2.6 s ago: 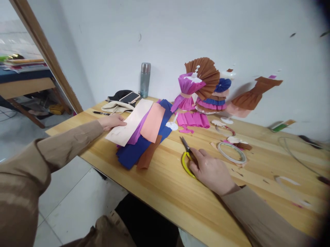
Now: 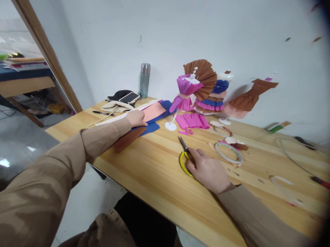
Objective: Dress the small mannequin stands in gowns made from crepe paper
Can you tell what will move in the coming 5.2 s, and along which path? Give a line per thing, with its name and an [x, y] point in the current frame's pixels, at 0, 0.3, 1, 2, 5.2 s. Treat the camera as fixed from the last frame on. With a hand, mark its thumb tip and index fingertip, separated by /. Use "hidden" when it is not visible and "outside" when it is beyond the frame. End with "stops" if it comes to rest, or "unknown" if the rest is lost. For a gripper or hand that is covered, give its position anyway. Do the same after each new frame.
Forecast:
cream crepe paper sheet: [135, 110] [126, 118] stops
peach crepe paper sheet: [151, 113] [146, 110] [179, 158] [174, 165] [189, 157]
left hand: [147, 125]/[141, 122] [142, 112]/[138, 114] [166, 169]/[180, 167] [168, 165]/[174, 162] [177, 152]/[180, 146]
right hand: [190, 159]/[188, 152] [190, 159]/[188, 153] [197, 150]/[190, 152] unknown

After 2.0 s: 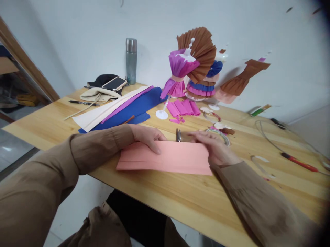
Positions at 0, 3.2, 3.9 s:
peach crepe paper sheet: [165, 157] [180, 146] [171, 142]
left hand: [159, 158]/[165, 154] [168, 142]/[170, 136] [156, 121]/[156, 119]

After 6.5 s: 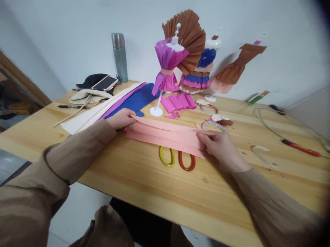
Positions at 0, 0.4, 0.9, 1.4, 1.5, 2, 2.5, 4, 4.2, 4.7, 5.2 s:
peach crepe paper sheet: [165, 135] [163, 133] [163, 134] [162, 134] [157, 132] [156, 153] [158, 158] [158, 158] [158, 158] [160, 168] [157, 162]
scissors with yellow and red handles: [176, 152] [176, 152] [176, 152] [171, 149] [180, 147] [187, 151] [192, 155] stops
left hand: [136, 122]/[133, 124] [137, 119]/[129, 126] [136, 123]/[133, 120] [142, 132]/[142, 128] [143, 136]/[141, 131] [153, 145]/[152, 148] [155, 142]/[161, 144] [128, 112]/[126, 108] [136, 116]/[133, 111] [160, 189]/[154, 163] [150, 130]/[145, 126]
right hand: [196, 134]/[202, 144] [193, 135]/[201, 144] [198, 134]/[201, 138] [176, 169]/[172, 164] [180, 160]/[184, 165] [191, 148]/[187, 141] [200, 156]/[190, 148] [199, 156]/[190, 148] [198, 155]/[188, 147] stops

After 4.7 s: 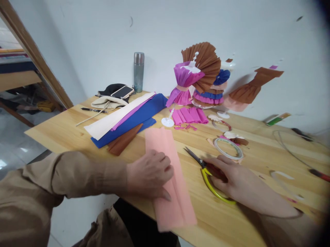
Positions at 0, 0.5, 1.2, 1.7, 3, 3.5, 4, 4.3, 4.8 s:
peach crepe paper sheet: [170, 177] [167, 171] [160, 146] [163, 145] [164, 140] stops
scissors with yellow and red handles: [205, 168] [205, 168] [201, 158] [201, 154] [191, 161] [192, 159] [191, 161] [191, 161] [190, 157]
left hand: [169, 199]/[164, 172] [163, 139]/[157, 134] [153, 113]/[153, 106] [150, 109]/[150, 106] [164, 144]/[167, 134] stops
right hand: [212, 173]/[201, 159] [211, 172]/[201, 160] [206, 165]/[199, 154] [206, 163]/[198, 153] [203, 173]/[190, 163] [203, 172]/[190, 161] [203, 174]/[191, 161] [202, 173]/[191, 160] [201, 171]/[189, 158]

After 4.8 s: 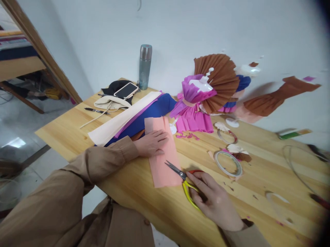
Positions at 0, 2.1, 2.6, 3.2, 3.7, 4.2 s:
cream crepe paper sheet: [122, 120] [122, 120] [111, 133] [120, 126] [137, 112] [136, 116]
peach crepe paper sheet: [163, 152] hidden [147, 121] stops
scissors with yellow and red handles: [185, 178] [195, 175] [193, 174] [191, 175] stops
right hand: [195, 186]/[186, 173] [201, 182]/[198, 172] [198, 181]/[196, 173] stops

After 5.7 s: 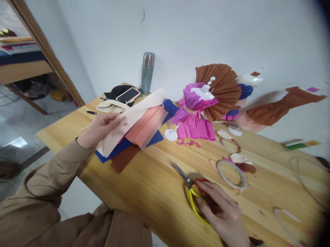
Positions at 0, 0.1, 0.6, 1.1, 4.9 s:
cream crepe paper sheet: hidden [135, 127] [140, 137] [141, 140] [153, 140]
scissors with yellow and red handles: [191, 185] [191, 185] [191, 186] [193, 184] [208, 181]
right hand: [199, 195]/[196, 185] [199, 195]/[196, 184] [199, 195]/[196, 184] [200, 194]/[197, 183] [210, 186]/[202, 186]

